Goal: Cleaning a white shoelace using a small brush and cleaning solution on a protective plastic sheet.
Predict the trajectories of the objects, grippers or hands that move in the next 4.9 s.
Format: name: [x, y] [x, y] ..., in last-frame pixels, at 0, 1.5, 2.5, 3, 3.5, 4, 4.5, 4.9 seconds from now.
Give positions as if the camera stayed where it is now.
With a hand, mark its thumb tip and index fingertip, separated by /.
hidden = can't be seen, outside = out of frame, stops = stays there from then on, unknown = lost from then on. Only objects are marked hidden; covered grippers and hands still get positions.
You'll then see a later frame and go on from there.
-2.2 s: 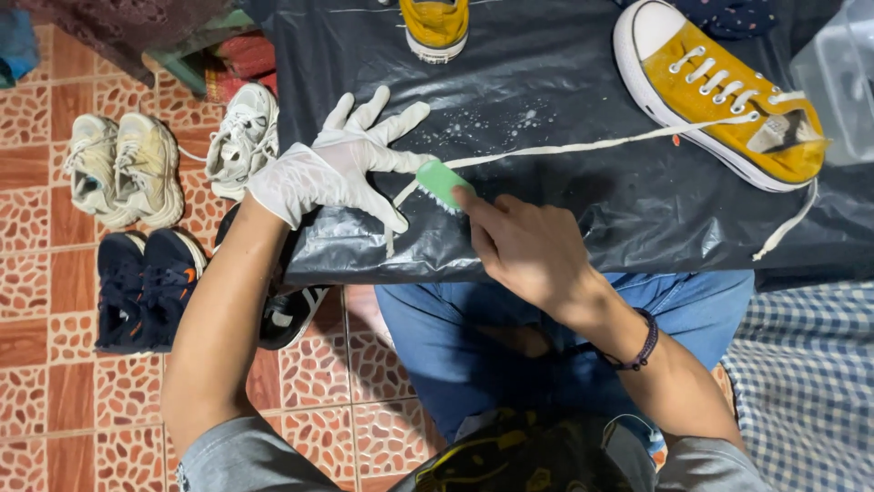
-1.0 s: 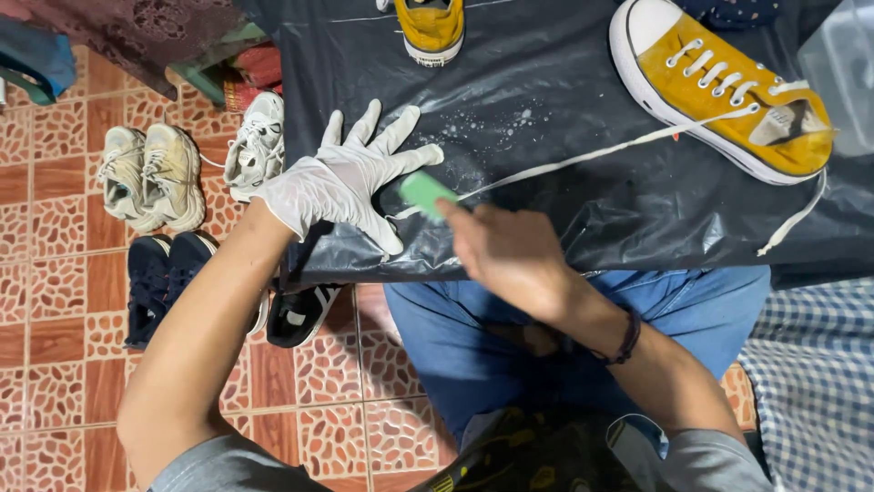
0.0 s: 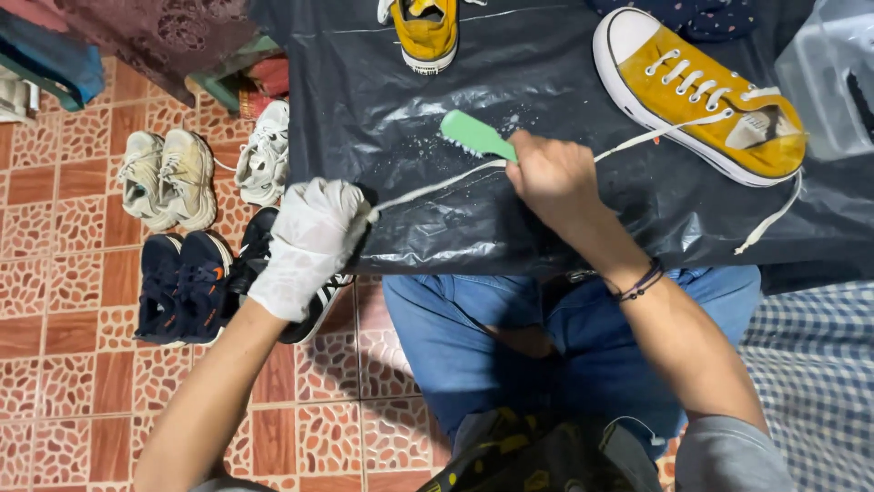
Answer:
small green scrub brush: [489, 141] [352, 207] [365, 192] [392, 192] [450, 147] [498, 158] [530, 146] [433, 199]
white shoelace: [511, 163] [509, 170] [517, 170] [517, 151] [516, 144] [528, 146] [514, 167] [522, 163]
left hand: [364, 220]/[355, 210] [315, 229]/[330, 238] [318, 226]/[335, 226] [316, 227]/[336, 225] [312, 227]/[336, 226] [312, 237]/[332, 236] [314, 230]/[339, 218] [326, 229]/[341, 218]
right hand: [499, 156]/[520, 153] [371, 238]/[351, 204] [384, 222]/[365, 194] [414, 228]/[391, 201] [460, 182]/[450, 138] [510, 172]/[497, 151] [538, 162]/[531, 139] [448, 233]/[432, 198]

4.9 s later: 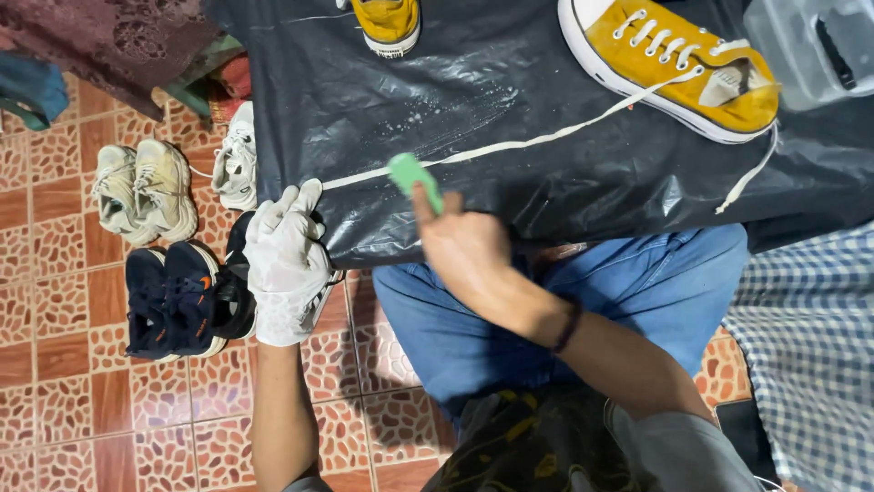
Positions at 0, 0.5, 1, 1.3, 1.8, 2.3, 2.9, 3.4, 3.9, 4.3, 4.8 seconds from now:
small green scrub brush: [421, 189] [457, 167] [509, 119] [506, 126] [513, 113] [521, 88] [531, 84] [539, 83] [541, 95] [538, 130] [424, 170]
white shoelace: [507, 145] [510, 154] [508, 136] [517, 140] [521, 131] [529, 121] [537, 115] [546, 115] [534, 121] [501, 144] [527, 131]
left hand: [316, 228]/[330, 215] [327, 223]/[328, 211] [349, 201]/[339, 172] [350, 183]/[346, 180] [368, 192]/[360, 177] [390, 160]/[364, 168] [398, 154]/[375, 151] [427, 166]/[411, 166] [366, 177]/[359, 197] [354, 186]/[350, 171] [375, 211]/[361, 156]
right hand: [439, 221]/[420, 188] [477, 205]/[451, 166] [521, 150]/[528, 108] [529, 146]/[528, 137] [531, 135]/[538, 133] [538, 118]/[542, 124] [546, 114]/[549, 123] [555, 112]/[559, 120] [567, 113]/[564, 114] [564, 146]/[568, 137] [455, 211]/[431, 152]

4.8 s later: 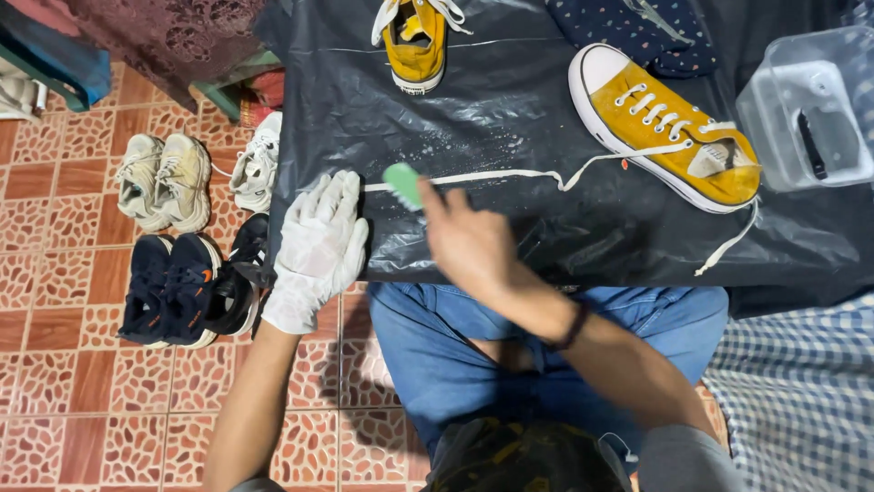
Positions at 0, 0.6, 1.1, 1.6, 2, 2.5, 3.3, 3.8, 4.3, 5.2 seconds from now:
small green scrub brush: [415, 194] [519, 184] [482, 181] [407, 200] [413, 199] [501, 167] [431, 202] [570, 167] [840, 104] outside
white shoelace: [512, 172] [486, 181] [500, 173] [496, 170] [501, 167] [517, 163] [506, 167] [520, 165] [660, 165] [604, 165]
left hand: [364, 225]/[359, 174] [361, 229]/[354, 185] [364, 231]/[348, 186] [365, 232]/[352, 189] [362, 234]/[346, 188] [366, 237]/[347, 194] [358, 237]/[338, 226] [350, 241]/[328, 248] [492, 236]/[478, 196] [483, 179]/[465, 180]
right hand: [440, 236]/[424, 179] [531, 216]/[522, 185] [483, 219]/[490, 215] [426, 235]/[417, 214] [433, 242]/[408, 203] [511, 215]/[501, 173] [444, 236]/[429, 202] [588, 183]/[579, 174] outside/[859, 94] outside

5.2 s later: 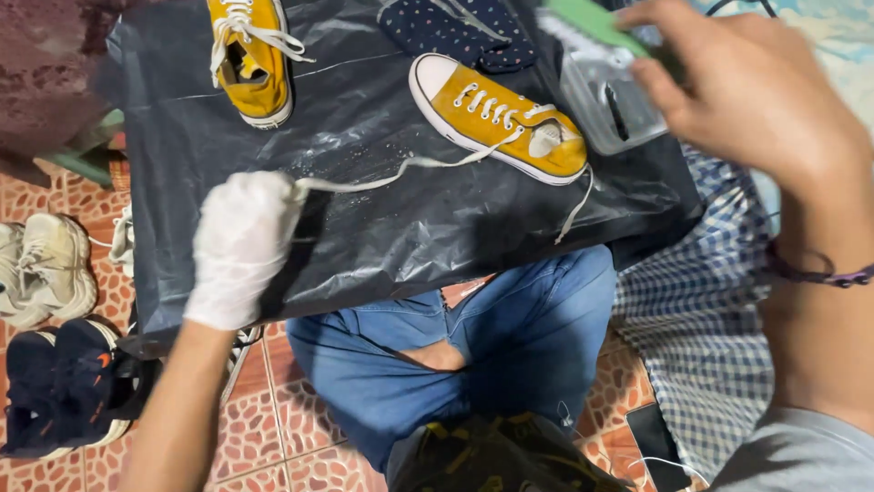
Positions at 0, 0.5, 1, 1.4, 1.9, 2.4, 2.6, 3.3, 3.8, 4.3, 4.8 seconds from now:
small green scrub brush: [621, 37] [676, 75] [682, 70] [694, 61] [688, 82] [653, 66] [430, 168] [388, 207] [414, 190] [462, 185] [436, 174]
white shoelace: [410, 161] [357, 186] [357, 199] [357, 209] [355, 202] [350, 207] [358, 206] [361, 209] [362, 206] [370, 207] [369, 206]
left hand: [298, 195]/[280, 199] [205, 237]/[210, 210] unknown
right hand: [651, 67]/[641, 21] [699, 80]/[707, 72] [706, 87]/[707, 82] [722, 96]/[723, 69] [718, 124]/[712, 87] [654, 118]/[662, 70] [460, 209]/[449, 183] [412, 240]/[396, 210] [427, 226]/[416, 202] [463, 234]/[459, 194] [444, 223]/[437, 187]

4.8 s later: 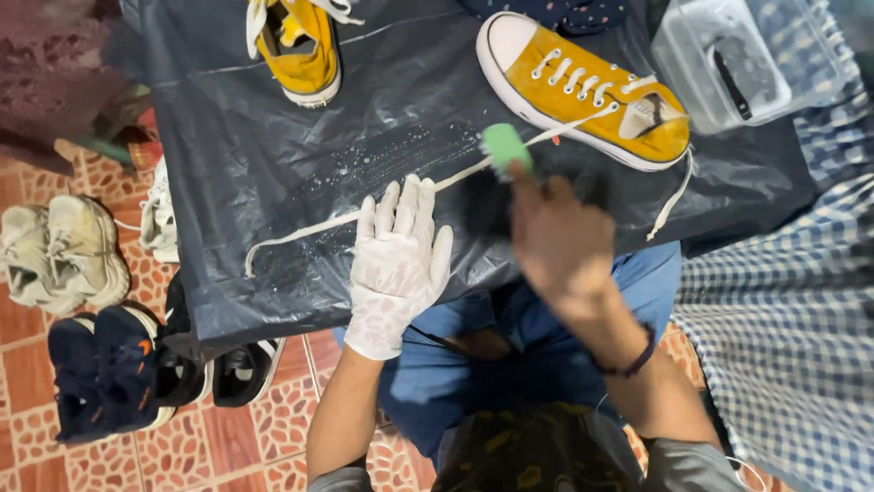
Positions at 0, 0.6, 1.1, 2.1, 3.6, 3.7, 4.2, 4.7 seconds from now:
small green scrub brush: [512, 159] [458, 190] [505, 163] [516, 149] [455, 190] [485, 171] [468, 181] [509, 171]
right hand: [521, 217]/[512, 174] [485, 243]/[470, 193] [518, 217]/[504, 172] [525, 208]/[514, 160] [474, 216]/[469, 206] [492, 197]/[502, 202] [489, 218]/[473, 187] [515, 212]/[508, 182]

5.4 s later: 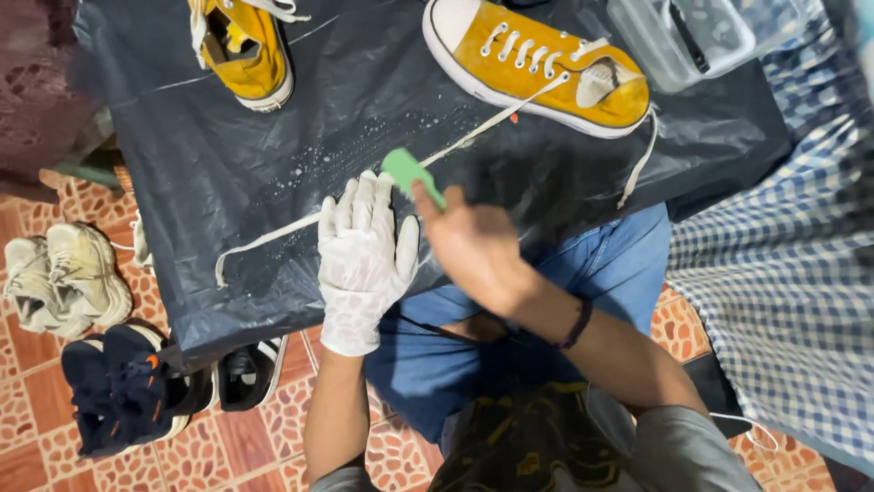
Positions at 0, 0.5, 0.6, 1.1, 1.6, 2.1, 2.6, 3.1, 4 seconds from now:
small green scrub brush: [414, 182] [457, 157] [501, 136] [482, 142] [436, 172] [440, 170] [509, 127] [545, 126] [439, 138]
left hand: [413, 226]/[382, 180] [414, 225]/[381, 175] [415, 225]/[382, 174] [416, 226]/[383, 176] [413, 225]/[381, 177] [413, 226]/[380, 178] [417, 222]/[381, 175] [402, 194]/[384, 194] [399, 199]/[382, 195]
right hand: [443, 209]/[427, 192] [472, 199]/[465, 167] [504, 177]/[504, 144] [487, 193]/[486, 149] [467, 213]/[453, 172] [468, 210]/[453, 175] [528, 167]/[518, 133] [578, 159]/[568, 115] [466, 148]/[464, 144]

